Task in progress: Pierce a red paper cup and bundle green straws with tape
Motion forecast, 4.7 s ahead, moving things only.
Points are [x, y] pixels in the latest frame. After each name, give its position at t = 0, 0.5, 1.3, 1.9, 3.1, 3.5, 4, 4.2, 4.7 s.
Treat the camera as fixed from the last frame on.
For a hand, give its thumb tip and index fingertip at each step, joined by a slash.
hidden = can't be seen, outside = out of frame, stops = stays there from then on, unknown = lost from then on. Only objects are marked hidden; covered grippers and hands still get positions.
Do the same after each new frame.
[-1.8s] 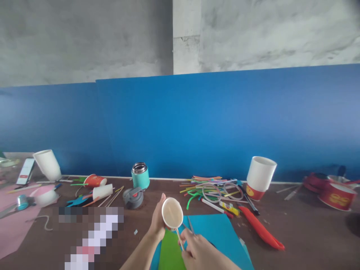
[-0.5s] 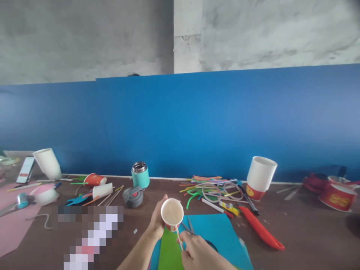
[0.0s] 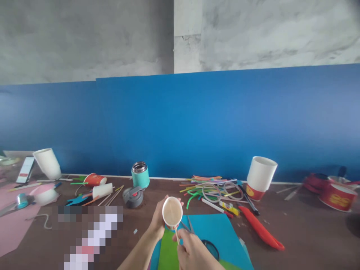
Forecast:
red paper cup: [172, 212] [174, 207] [170, 197] [176, 204] [183, 210] [184, 214] [177, 204] [174, 202] [173, 203]
wooden chopstick: [177, 235] [185, 239] [206, 208] [237, 250] [237, 250] [237, 250] [237, 250] [237, 250] [204, 200]
black-handled scissors: [200, 241] [200, 241] [200, 241] [204, 215] [192, 218] [193, 222] [207, 221] [195, 241] [195, 241]
left hand: [169, 194]/[179, 199] [165, 196]/[175, 193] [176, 203]/[166, 186] [183, 209]/[177, 196] [189, 224]/[185, 200] [191, 226]/[188, 202] [184, 211]/[175, 194] [175, 202]/[173, 195] [171, 201]/[176, 200]
right hand: [184, 245]/[174, 243] [180, 230]/[174, 228] [218, 231]/[207, 222] [209, 214]/[199, 194] [201, 218]/[187, 208] [202, 223]/[187, 209] [213, 219]/[197, 210] [216, 225]/[207, 218] [213, 206]/[206, 208]

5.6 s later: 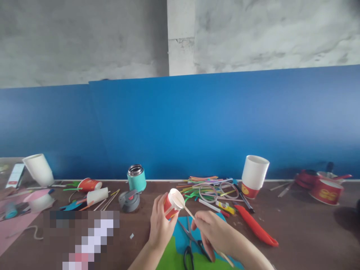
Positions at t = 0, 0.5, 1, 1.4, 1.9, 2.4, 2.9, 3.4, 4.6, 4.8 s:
red paper cup: [174, 203] [177, 207] [176, 207] [176, 207] [176, 207] [175, 206] [175, 206] [189, 223] [181, 219] [181, 219]
wooden chopstick: [200, 225] [209, 234] [200, 225] [197, 224] [194, 226] [194, 226] [192, 225] [199, 227] [231, 191] [237, 208]
left hand: [174, 208]/[167, 194] [172, 212]/[173, 200] [178, 216]/[170, 196] [179, 218]/[174, 198] unknown
right hand: [195, 221]/[194, 234] [197, 221]/[196, 230] [196, 224]/[196, 232] [197, 225]/[197, 237] [195, 224]/[192, 237] [194, 226]/[192, 238] [193, 224]/[191, 238] [190, 220]/[191, 235] [247, 178]/[244, 186] [224, 180]/[223, 191]

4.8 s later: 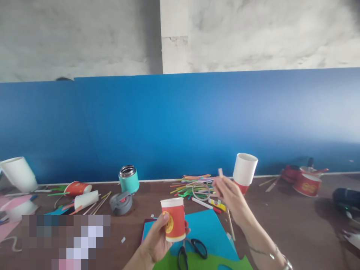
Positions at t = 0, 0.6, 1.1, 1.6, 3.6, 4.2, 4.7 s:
red paper cup: [174, 219] [174, 218] [170, 219] [172, 225] [175, 226] stops
wooden chopstick: [227, 205] [193, 205] [193, 203] [204, 226] [193, 213] stops
left hand: [168, 213]/[178, 212] [170, 215]/[178, 205] [166, 207]/[178, 212] [169, 210]/[184, 224] [171, 213]/[186, 230] [171, 213]/[185, 230] [173, 213]/[188, 223]
right hand: [216, 178]/[215, 189] [185, 207]/[184, 213] [181, 204]/[180, 195] [181, 221]/[184, 227] [188, 227]/[185, 231] [188, 228]/[187, 237] [190, 227]/[190, 236]

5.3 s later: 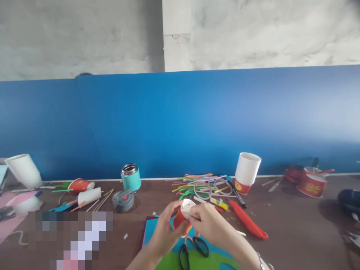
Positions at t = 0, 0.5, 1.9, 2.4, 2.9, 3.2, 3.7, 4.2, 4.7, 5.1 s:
red paper cup: [184, 214] [187, 224] hidden [188, 225] [173, 206] [179, 213] [179, 216] stops
wooden chopstick: [239, 232] [234, 228] [196, 195] [193, 204] [211, 199] [234, 197] [196, 213] [195, 210] stops
right hand: [191, 217]/[201, 225] [195, 222]/[202, 229] [190, 202]/[187, 192] [190, 205]/[189, 212] [217, 179]/[208, 184] [245, 187]/[229, 191] [196, 211]/[196, 222] [194, 206]/[196, 220] [194, 205]/[195, 218] [190, 206]/[191, 218]

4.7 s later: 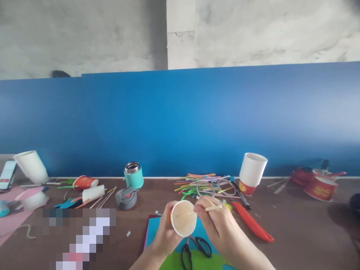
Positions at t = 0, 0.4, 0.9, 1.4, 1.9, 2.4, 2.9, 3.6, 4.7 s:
red paper cup: [183, 218] [183, 217] [185, 220] [166, 198] [160, 197] [162, 199] [162, 200] [165, 197] [160, 191]
wooden chopstick: [201, 210] [203, 211] [228, 202] [211, 187] [227, 206] stops
black-handled scissors: [191, 241] [191, 241] [191, 241] [191, 241] [186, 240] [173, 227] [173, 227] [174, 217] [188, 217]
left hand: [189, 226]/[181, 206] [188, 224]/[182, 206] [188, 228]/[182, 207] [177, 206]/[173, 198] [159, 191]/[166, 195] [160, 192]/[166, 196] [160, 192]/[168, 198] [170, 202]/[169, 197] [158, 190]/[166, 186]
right hand: [197, 205]/[199, 219] [194, 206]/[194, 219] [225, 190]/[215, 202] [211, 210]/[208, 202] [198, 237]/[185, 213] [178, 228]/[169, 212] [179, 228]/[170, 212] [178, 220]/[170, 209] [183, 206]/[180, 212]

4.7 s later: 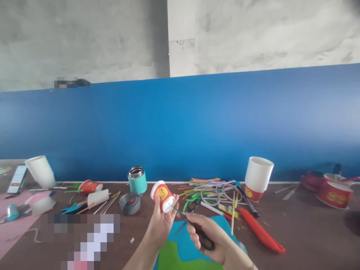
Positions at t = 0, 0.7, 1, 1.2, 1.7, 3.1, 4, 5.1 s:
red paper cup: [163, 197] [173, 201] [178, 204] [177, 204] [178, 206] stops
black-handled scissors: [192, 224] [184, 242] stops
right hand: [187, 212]/[184, 218] [185, 216]/[182, 224] [186, 214]/[185, 221] [186, 215]/[186, 222] [190, 218]/[188, 223] [188, 222]/[187, 227] [189, 223]/[187, 225] [185, 220]/[189, 227]

